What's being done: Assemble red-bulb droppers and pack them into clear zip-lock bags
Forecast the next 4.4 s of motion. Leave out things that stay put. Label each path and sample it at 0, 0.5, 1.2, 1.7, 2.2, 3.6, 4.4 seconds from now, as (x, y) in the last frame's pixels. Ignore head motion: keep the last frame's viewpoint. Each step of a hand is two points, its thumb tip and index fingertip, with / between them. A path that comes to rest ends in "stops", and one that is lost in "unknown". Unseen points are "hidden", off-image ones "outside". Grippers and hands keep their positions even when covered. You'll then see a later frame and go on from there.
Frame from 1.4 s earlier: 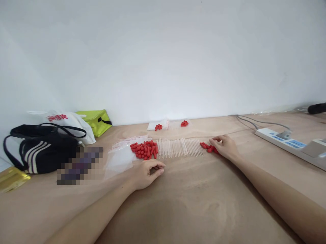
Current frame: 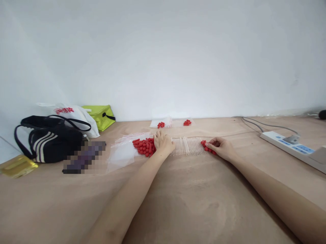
red rubber bulb: (210, 146) (215, 146) (191, 161) (182, 155) (183, 158) (185, 157) (187, 162)
left hand: (172, 141)/(168, 140) (172, 140)/(169, 141) (166, 158)/(171, 159) (169, 159)/(173, 161) (170, 160)/(173, 160) (172, 159)/(175, 157) (173, 161)/(175, 164)
right hand: (206, 145)/(208, 146) (210, 139)/(214, 139) (189, 167)/(187, 158) (182, 157)/(177, 155) (182, 160)/(177, 160) (182, 160)/(182, 160) (182, 165)/(183, 164)

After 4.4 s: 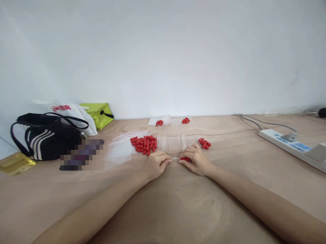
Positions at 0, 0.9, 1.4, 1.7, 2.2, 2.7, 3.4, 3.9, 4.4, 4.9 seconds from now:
red rubber bulb: (185, 159) (205, 125) (208, 135) stops
clear glass dropper tube: (173, 159) (200, 136) (215, 145) (215, 145) hidden hidden hidden hidden hidden (216, 147)
red rubber bulb: hidden hidden hidden hidden (145, 143) (165, 158) (166, 158) (166, 158) (166, 157) (163, 155)
clear glass dropper tube: hidden hidden hidden hidden hidden hidden hidden (196, 144) (192, 139) (180, 155)
left hand: (171, 159)/(173, 161) (164, 150)/(165, 150) (151, 142)/(147, 142) (150, 141)/(148, 143) (151, 140)/(149, 142) (170, 159)/(169, 160) (169, 158)/(169, 160) (169, 158)/(169, 160) (169, 157)/(168, 159) (165, 157)/(166, 158)
right hand: (180, 162)/(181, 162) (202, 128)/(204, 119) (209, 138)/(212, 132) (206, 137)/(209, 139) (205, 138)/(210, 142) (202, 146)/(209, 146) (200, 146)/(202, 149) (200, 148)/(202, 151) (199, 146)/(201, 151) (189, 161)/(192, 157)

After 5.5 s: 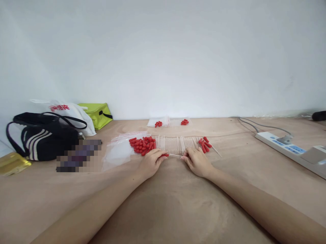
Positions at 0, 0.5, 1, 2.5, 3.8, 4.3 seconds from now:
red rubber bulb: (165, 155) (165, 158) (166, 160) (167, 163) (210, 139) (211, 139)
clear glass dropper tube: (177, 156) (176, 159) (178, 160) (178, 163) (214, 149) (216, 149)
left hand: (166, 157)/(168, 155) (167, 158)/(170, 159) (168, 160)/(170, 161) (171, 165)/(171, 166) (167, 160)/(170, 152) (164, 155)/(164, 156)
right hand: (183, 157)/(185, 158) (181, 160)/(182, 164) (181, 161)/(183, 165) (178, 163)/(182, 169) (209, 143)/(214, 146) (209, 143)/(214, 147)

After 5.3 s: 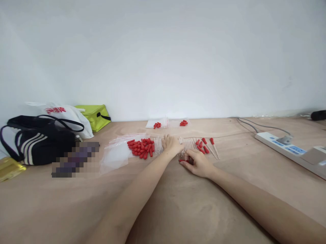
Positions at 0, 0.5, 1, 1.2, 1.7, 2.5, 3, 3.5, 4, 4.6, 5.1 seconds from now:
red rubber bulb: (183, 161) (186, 160) (182, 158) (182, 159) (181, 162) (183, 158) (184, 163) (182, 156) (213, 126) (209, 139) hidden
clear glass dropper tube: hidden (179, 149) (170, 157) (171, 159) (171, 162) (172, 159) (172, 161) (171, 158) (219, 138) (215, 150) hidden
left hand: (183, 144)/(177, 142) (181, 141)/(177, 142) (163, 159)/(169, 159) (162, 158)/(170, 158) (167, 162)/(173, 162) (169, 161)/(171, 160) (168, 161)/(168, 165) (168, 160)/(169, 163) (168, 161)/(169, 156) (166, 159)/(167, 158) (166, 141)/(162, 141)
right hand: (183, 162)/(187, 163) (185, 160)/(186, 160) (182, 161)/(178, 160) (182, 161)/(178, 161) (181, 163)/(176, 163) (181, 160)/(180, 160) (179, 164)/(181, 164) (177, 160)/(178, 160) (211, 129)/(214, 122) (203, 141)/(208, 141) (198, 150)/(203, 153)

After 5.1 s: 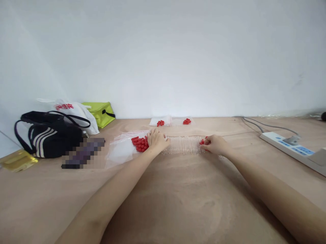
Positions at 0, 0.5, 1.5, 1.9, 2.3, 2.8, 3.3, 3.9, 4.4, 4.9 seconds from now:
red rubber bulb: (202, 142) (198, 143) (181, 158) (181, 159) (181, 160) (183, 157) (183, 161) (183, 156) (215, 125) (214, 136)
clear glass dropper tube: hidden hidden (172, 157) (172, 158) (173, 159) (173, 157) (173, 160) (173, 159) (218, 138) (220, 148)
left hand: (169, 138)/(165, 139) (169, 138)/(166, 138) (168, 157)/(174, 156) (170, 159)/(175, 159) (170, 159)/(177, 161) (172, 158)/(175, 157) (172, 161)/(172, 164) (174, 159)/(174, 163) (172, 158)/(173, 154) (169, 156)/(166, 159)
right hand: (201, 148)/(206, 151) (197, 145)/(201, 148) (180, 160)/(176, 158) (180, 162)/(178, 161) (180, 161)/(179, 161) (180, 160)/(180, 159) (180, 163)/(181, 162) (181, 160)/(180, 159) (211, 128)/(214, 121) (208, 137)/(213, 138)

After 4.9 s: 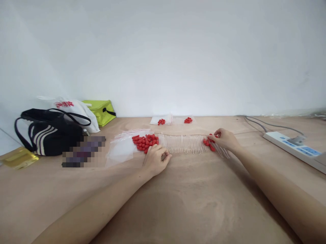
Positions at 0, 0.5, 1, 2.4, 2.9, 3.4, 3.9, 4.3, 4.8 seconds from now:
red rubber bulb: (212, 147) (213, 148) (185, 151) (185, 153) (183, 155) (185, 156) (188, 158) (186, 159) (184, 160)
left hand: (170, 155)/(167, 158) (165, 147)/(164, 147) (166, 139)/(161, 138) (173, 155)/(176, 155) (173, 155)/(176, 156) (174, 156)/(178, 158) (174, 158)/(172, 161) stops
right hand: (210, 136)/(215, 137) (211, 146)/(220, 148) (186, 154)/(189, 155) (184, 155)/(181, 155) (184, 157)/(179, 157) (183, 159)/(180, 158) (184, 160)/(184, 159) (181, 161)/(182, 162) (180, 161)/(180, 162)

